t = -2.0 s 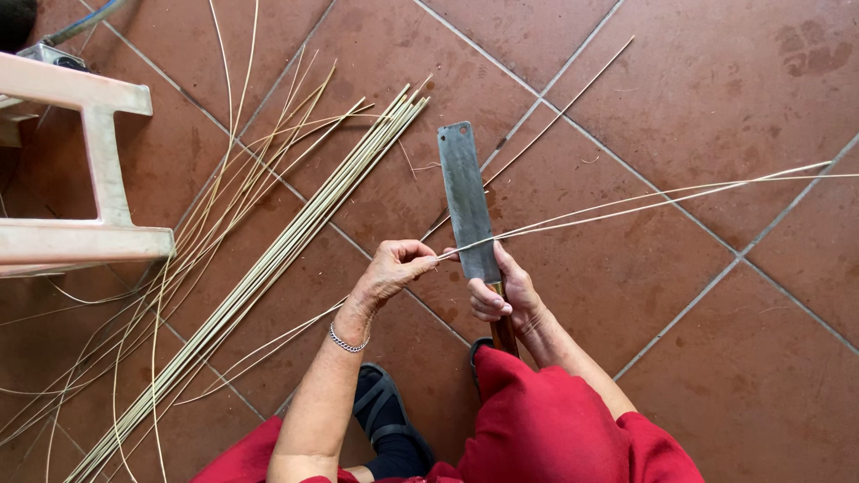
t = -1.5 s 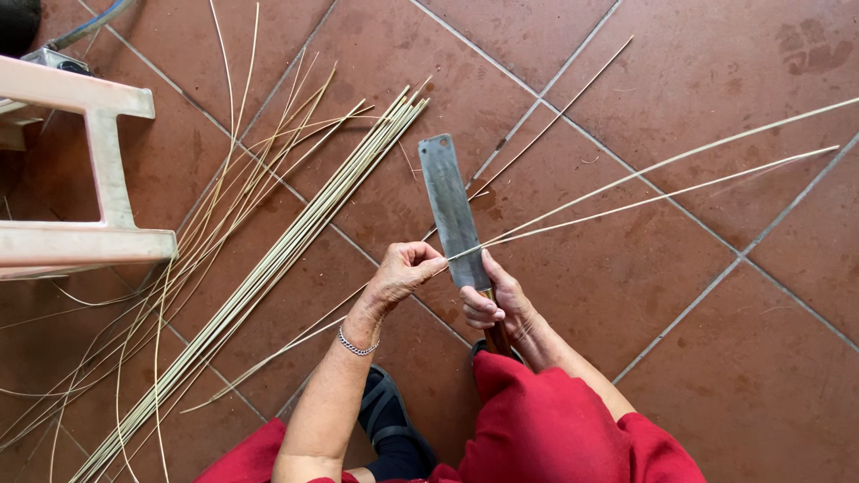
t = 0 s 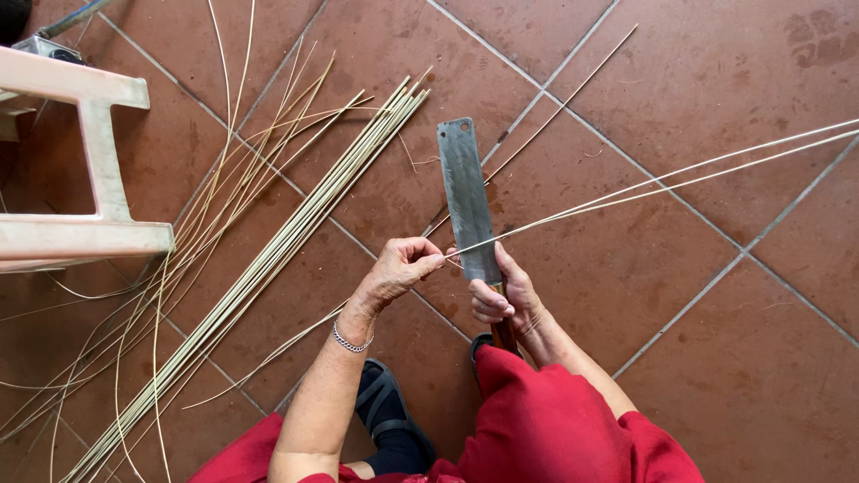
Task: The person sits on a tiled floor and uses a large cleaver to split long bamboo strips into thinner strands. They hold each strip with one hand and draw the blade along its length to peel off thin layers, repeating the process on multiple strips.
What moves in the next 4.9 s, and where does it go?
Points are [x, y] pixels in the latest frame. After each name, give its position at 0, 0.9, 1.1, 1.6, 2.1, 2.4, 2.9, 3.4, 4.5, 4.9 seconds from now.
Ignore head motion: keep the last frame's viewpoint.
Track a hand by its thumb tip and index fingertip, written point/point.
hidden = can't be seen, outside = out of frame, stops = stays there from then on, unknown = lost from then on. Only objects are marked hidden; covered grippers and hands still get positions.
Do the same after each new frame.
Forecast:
large cleaver with wooden handle: [474, 231] [472, 241] [470, 239] [466, 235] [466, 236] [463, 236] [472, 234] [463, 242] [453, 230] [458, 228]
long thin bamboo strip: [470, 248] [469, 253] [469, 253] [467, 251] [464, 254] [463, 252] [468, 247] [466, 253] [475, 227] [481, 232]
left hand: [441, 259]/[441, 264] [442, 258]/[437, 264] [442, 259]/[437, 265] [444, 259]/[439, 265] [436, 261]/[433, 266] [442, 259]/[438, 265] [433, 261]/[431, 264] [444, 260]/[442, 265] [441, 242]/[434, 252] [443, 249]/[434, 258]
right hand: [501, 243]/[451, 256] [497, 244]/[446, 261] [497, 246]/[448, 262] [495, 247]/[456, 268] [496, 245]/[457, 266] [492, 245]/[455, 268] [500, 240]/[452, 255] [488, 245]/[464, 284] [482, 231]/[485, 283] [485, 233]/[446, 254]

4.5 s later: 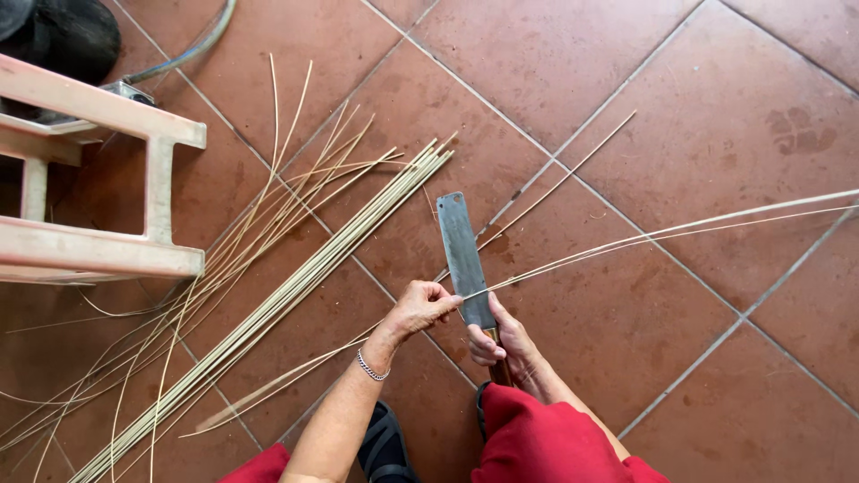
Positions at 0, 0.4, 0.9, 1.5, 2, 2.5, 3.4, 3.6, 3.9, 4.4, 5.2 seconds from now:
large cleaver with wooden handle: [470, 288] [474, 287] [480, 289] [493, 294] [495, 292] [470, 305] [379, 337] [417, 365] [423, 352] [482, 257] [401, 222]
long thin bamboo strip: [490, 288] [494, 294] [505, 296] [519, 294] [519, 292] [518, 293] [551, 216] [429, 220] [353, 253] [290, 309] [83, 341]
left hand: [457, 299]/[449, 309] [458, 306]/[449, 314] [455, 309]/[450, 317] [448, 312]/[440, 318] [448, 314]/[444, 318] [469, 295]/[457, 273] [539, 225]/[545, 222] [422, 216]/[427, 210] [305, 262]/[309, 261] [226, 345]/[230, 333] [64, 365]/[68, 358]
right hand: [496, 292]/[496, 342] [498, 295]/[461, 310] [509, 299]/[473, 316] [518, 300]/[503, 339] [520, 296]/[491, 321] [490, 304]/[493, 354] [434, 365]/[421, 371] [437, 374]/[425, 360] [448, 372]/[442, 357] [505, 256]/[461, 258] [405, 214]/[401, 237]

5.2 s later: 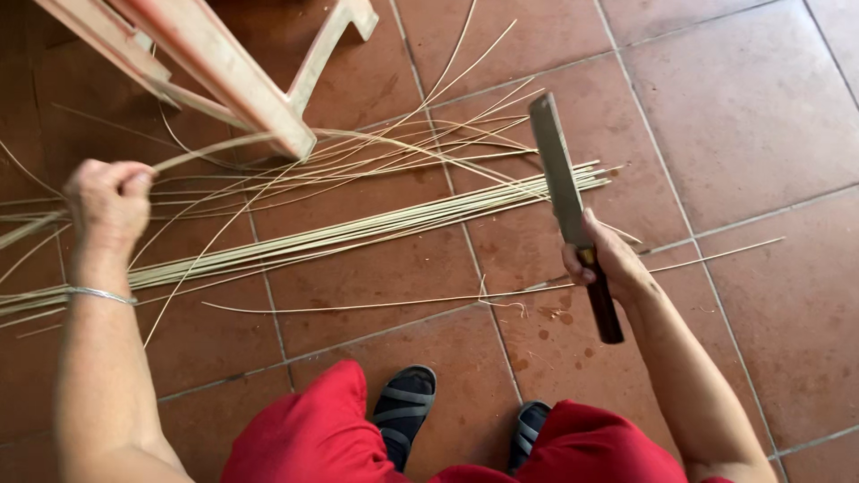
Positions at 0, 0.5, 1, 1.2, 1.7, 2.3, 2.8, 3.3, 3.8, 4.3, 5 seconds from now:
large cleaver with wooden handle: [572, 215] [537, 210] [544, 193] [578, 203] [666, 264] [651, 255] [781, 266] [639, 268] [712, 265] [730, 296] [721, 300]
long thin bamboo strip: [168, 165] [112, 166] hidden hidden hidden hidden hidden hidden hidden hidden hidden
long thin bamboo strip: [503, 294] [503, 294] [503, 294] [503, 294] [496, 281] [516, 276] [506, 290] [562, 265] [511, 293] [543, 280] [542, 294]
left hand: [140, 181]/[146, 176] [80, 189]/[83, 181] [239, 188]/[248, 180] [390, 248]/[388, 246] [436, 284]/[438, 279] [399, 290]/[400, 289] [378, 312]/[386, 286] [586, 265]/[581, 270] [603, 270]/[604, 273] [670, 299]/[666, 298] [669, 306]/[664, 307]
right hand: [587, 210]/[558, 227] [540, 224]/[549, 207] [544, 203]/[559, 185] [586, 216]/[593, 203] [680, 273]/[664, 255] [671, 258]/[644, 281] [805, 275]/[766, 315] [669, 286]/[618, 268] [742, 292]/[688, 273] [768, 327]/[694, 296] [750, 331]/[686, 307]

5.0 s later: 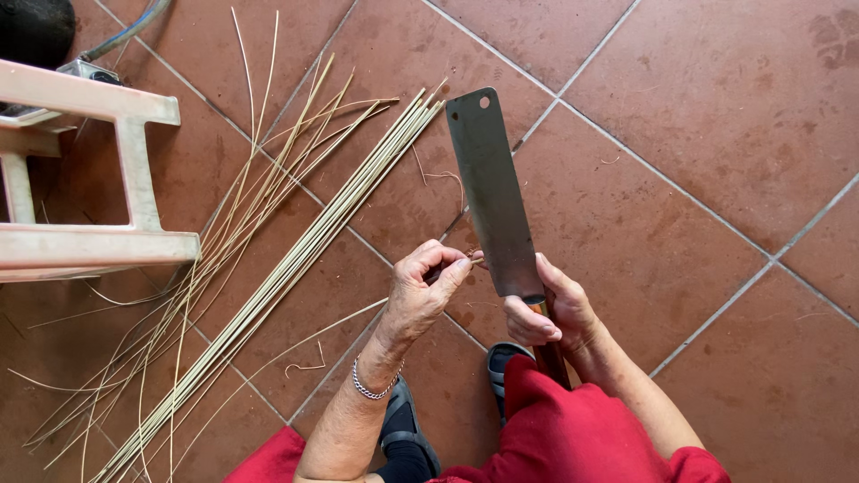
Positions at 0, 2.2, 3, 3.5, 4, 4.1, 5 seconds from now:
large cleaver with wooden handle: [506, 235] [487, 254] [515, 245] [523, 243] [521, 247] [522, 249] [511, 252]
long thin bamboo strip: [376, 305] hidden [399, 323] [384, 325] [379, 320] stops
left hand: [468, 264]/[468, 265] [485, 272]/[486, 273] [490, 284]/[486, 283] [483, 285]/[481, 285] [477, 286]/[475, 288] stops
right hand: [545, 251]/[480, 259] [522, 290]/[506, 315] [553, 274]/[510, 295] [556, 269]/[494, 278] [557, 274]/[493, 279] [556, 273]/[489, 283] [546, 273]/[491, 288]

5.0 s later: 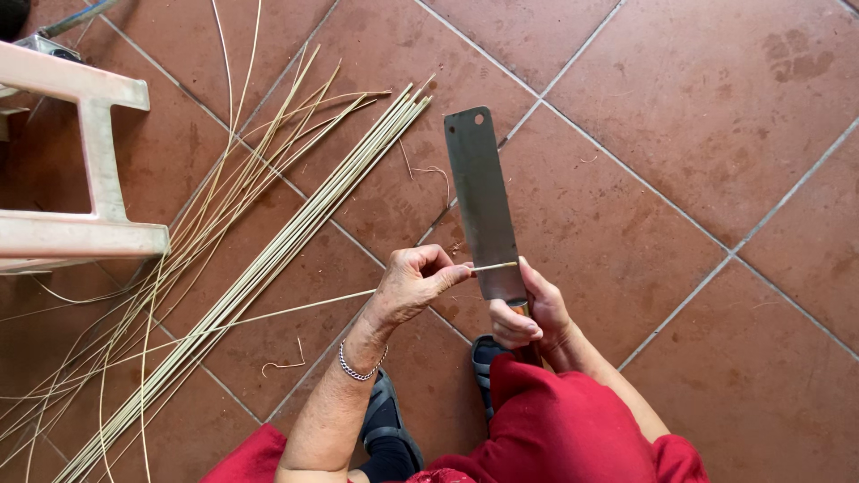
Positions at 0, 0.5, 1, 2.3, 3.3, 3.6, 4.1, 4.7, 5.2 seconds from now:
large cleaver with wooden handle: [491, 235] [490, 234] [500, 226] [478, 227] [542, 224] [561, 218] [463, 248] stops
long thin bamboo strip: [365, 294] [367, 307] [367, 305] [407, 320] [433, 259] [425, 262] [434, 270] [445, 251] [430, 260]
left hand: [465, 270]/[456, 277] [469, 273]/[457, 282] [462, 266]/[461, 270] [488, 245]/[486, 244] [295, 232]/[308, 234] [235, 231]/[254, 231] [376, 212]/[391, 209] [449, 234]/[454, 229] [438, 226]/[442, 221]
right hand: [526, 255]/[472, 271] [524, 263]/[477, 282] [536, 248]/[475, 257] [516, 245]/[489, 275] [567, 216]/[521, 226] [588, 212]/[536, 218] [488, 246]/[465, 278] [478, 250]/[454, 272] [490, 259]/[467, 290]

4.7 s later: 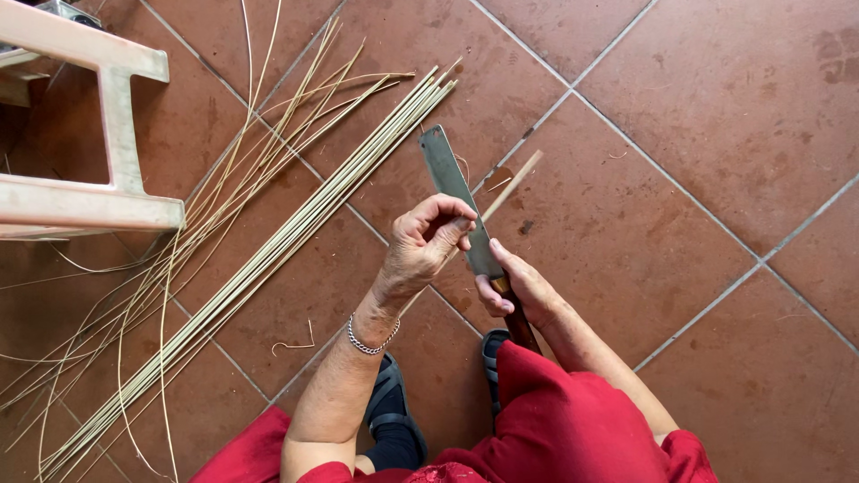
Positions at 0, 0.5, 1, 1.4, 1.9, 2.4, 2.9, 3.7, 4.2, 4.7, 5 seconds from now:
large cleaver with wooden handle: [479, 241] [484, 239] [463, 228] [459, 212] [504, 224] [474, 243] [506, 210] [408, 243] [306, 279] [532, 165] [557, 156]
long thin bamboo strip: [463, 239] [447, 247] [483, 231] [475, 229] [451, 255] [456, 263] [473, 238] [480, 389] [381, 407] [425, 291] [425, 267]
left hand: [468, 222]/[474, 216] [459, 214]/[463, 209] [482, 235]/[470, 190] [474, 229]/[467, 227] [407, 240]/[411, 243] [449, 236]/[449, 234] [457, 245]/[456, 237] [328, 349]/[311, 349] [317, 359]/[300, 349] [397, 298]/[392, 295] [417, 272]/[415, 267]
right hand: [496, 239]/[470, 259] [508, 249]/[482, 280] [489, 247]/[470, 270] [493, 235]/[472, 267] [526, 223]/[494, 245] [498, 240]/[478, 273] [539, 221]/[480, 228] [431, 428]/[399, 420] [454, 376]/[406, 372] [592, 210]/[489, 230] [604, 170]/[518, 185]

